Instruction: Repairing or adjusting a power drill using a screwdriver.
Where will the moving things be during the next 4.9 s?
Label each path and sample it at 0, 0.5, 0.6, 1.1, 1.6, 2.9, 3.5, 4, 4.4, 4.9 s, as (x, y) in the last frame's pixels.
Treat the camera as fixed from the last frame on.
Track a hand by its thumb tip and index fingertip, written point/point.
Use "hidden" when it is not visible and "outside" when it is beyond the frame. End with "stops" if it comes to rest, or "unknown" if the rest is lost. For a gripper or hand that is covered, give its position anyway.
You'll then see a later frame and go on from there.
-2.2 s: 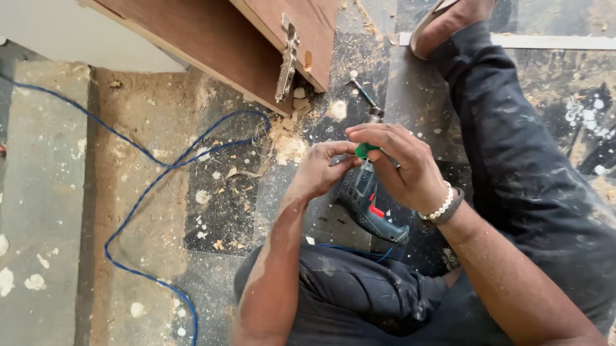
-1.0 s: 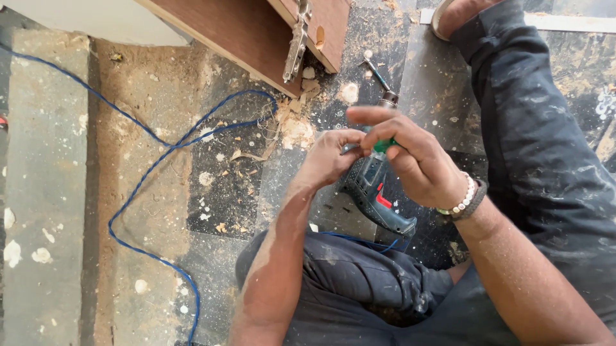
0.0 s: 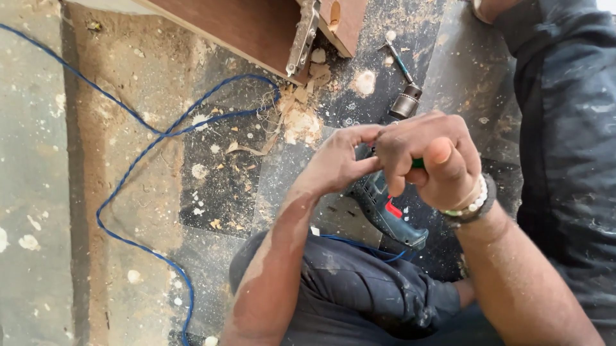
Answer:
green-handled screwdriver with yellow shaft: (414, 162) (410, 152) (418, 160) (398, 150) (381, 142) (400, 152) (400, 135) (408, 133) (402, 143) (409, 150)
left hand: (388, 164)/(392, 135) (394, 153)/(376, 142) (396, 159)/(397, 137) (396, 160)/(396, 142) (394, 151)/(380, 142) (400, 160)/(393, 144) (392, 158)/(391, 146) (394, 158)/(391, 144) (394, 161)/(388, 147) (388, 163)/(393, 149)
right hand: (452, 150)/(404, 189) (442, 161)/(389, 167) (468, 157)/(400, 185) (479, 151)/(413, 187) (453, 154)/(394, 171) (491, 152)/(414, 169) (417, 94)/(415, 95) (406, 103)/(412, 96) (431, 76)/(434, 66) (443, 165)/(406, 191)

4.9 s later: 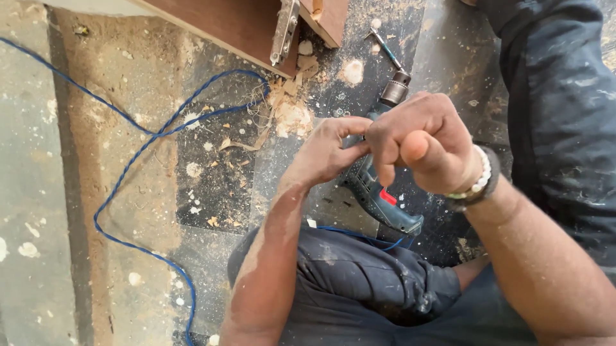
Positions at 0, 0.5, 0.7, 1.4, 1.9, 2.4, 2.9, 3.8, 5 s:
green-handled screwdriver with yellow shaft: (393, 135) (400, 142) (387, 140) (395, 119) (447, 86) (410, 64) (390, 65) (366, 82) (360, 59)
left hand: (375, 150)/(380, 135) (376, 147)/(378, 133) (375, 139)/(365, 135) (345, 140)/(345, 119) (368, 161)/(355, 132) (371, 160)/(356, 133) (373, 143)/(357, 117) (399, 151)/(361, 102) (397, 150)/(365, 100)
right hand: (415, 144)/(387, 174) (419, 166)/(362, 157) (350, 152)/(351, 143) (444, 126)/(418, 134) (548, 80)/(499, 91) (487, 49)/(448, 60) (422, 49)/(407, 48) (396, 50)/(384, 89) (368, 48)/(361, 50)

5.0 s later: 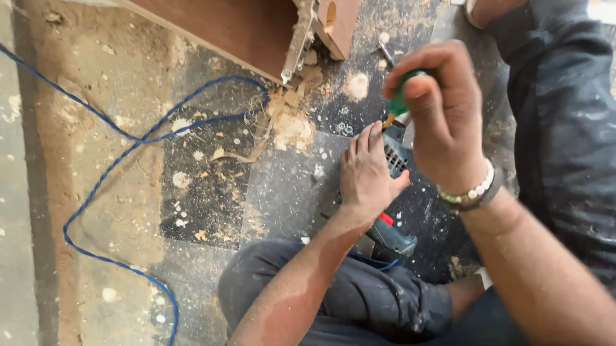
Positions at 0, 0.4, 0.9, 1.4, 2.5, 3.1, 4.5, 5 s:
green-handled screwdriver with yellow shaft: (400, 103) (406, 112) (394, 128) (414, 115) (414, 112) (426, 124) (412, 116) (483, 115)
right hand: (418, 99)/(397, 89) (434, 91)/(403, 122) (442, 94)/(414, 128) (451, 84)/(418, 116) (449, 88)/(411, 93) (492, 76)/(447, 98) (441, 100)/(407, 109) outside/(513, 94)

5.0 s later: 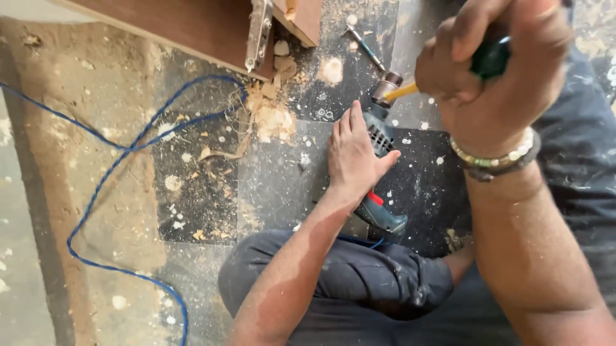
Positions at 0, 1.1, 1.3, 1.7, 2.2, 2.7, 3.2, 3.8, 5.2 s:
green-handled screwdriver with yellow shaft: (443, 77) (415, 96) (411, 95) (417, 78) (397, 92) (410, 99) (411, 97) (400, 79) (454, 106)
left hand: (397, 156)/(351, 101) (396, 154)/(360, 99) (395, 155)/(362, 98) (394, 154)/(363, 98) (393, 152)/(363, 101) stops
right hand: (568, 21)/(470, 53) (453, 70)/(431, 93) (444, 67)/(428, 94) (486, 45)/(435, 82) (442, 75)/(400, 96) (464, 51)/(412, 98) (460, 50)/(425, 112) (444, 58)/(408, 81) (560, 87)/(486, 105)

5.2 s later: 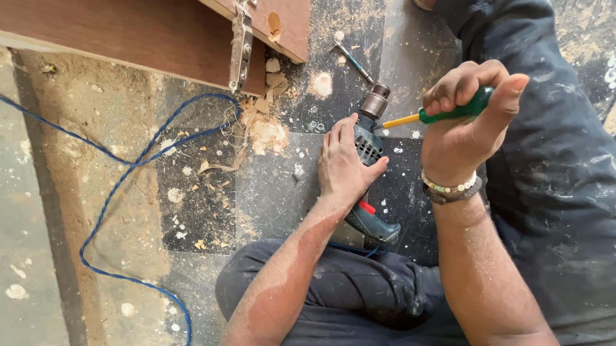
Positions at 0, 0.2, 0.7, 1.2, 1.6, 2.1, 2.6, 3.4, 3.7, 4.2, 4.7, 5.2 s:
green-handled screwdriver with yellow shaft: (431, 114) (428, 108) (407, 119) (421, 119) (407, 113) (385, 115) (396, 127) (397, 122) (406, 142) (410, 132) (391, 130) (399, 121)
right hand: (527, 92)/(464, 112) (503, 90)/(458, 98) (454, 116)/(427, 110) (467, 104)/(447, 101) (435, 101)/(429, 82) (409, 114)/(398, 102) (414, 125)/(410, 99) (426, 112)/(399, 135) (433, 120)/(414, 145) (435, 115)/(413, 153) (411, 122)/(386, 146) (416, 118)/(390, 100)

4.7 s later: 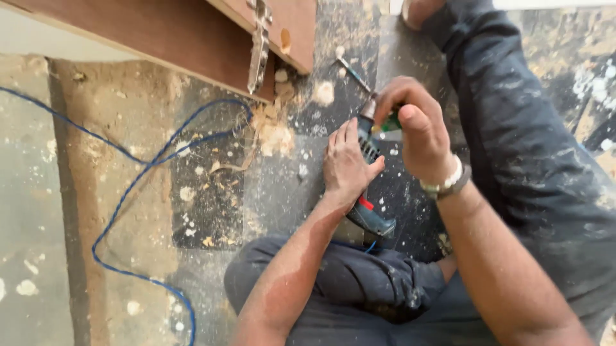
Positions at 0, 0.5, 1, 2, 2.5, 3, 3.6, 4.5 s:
green-handled screwdriver with yellow shaft: (389, 123) (395, 114) (409, 117) (408, 126) (405, 130) (411, 127) (405, 121) (426, 112)
right hand: (406, 113)/(385, 139) (410, 108)/(387, 99) (423, 114)/(397, 129) (466, 103)/(409, 138) (470, 114)/(413, 138) (485, 93)/(414, 101) (479, 112)/(402, 117) (484, 86)/(443, 107)

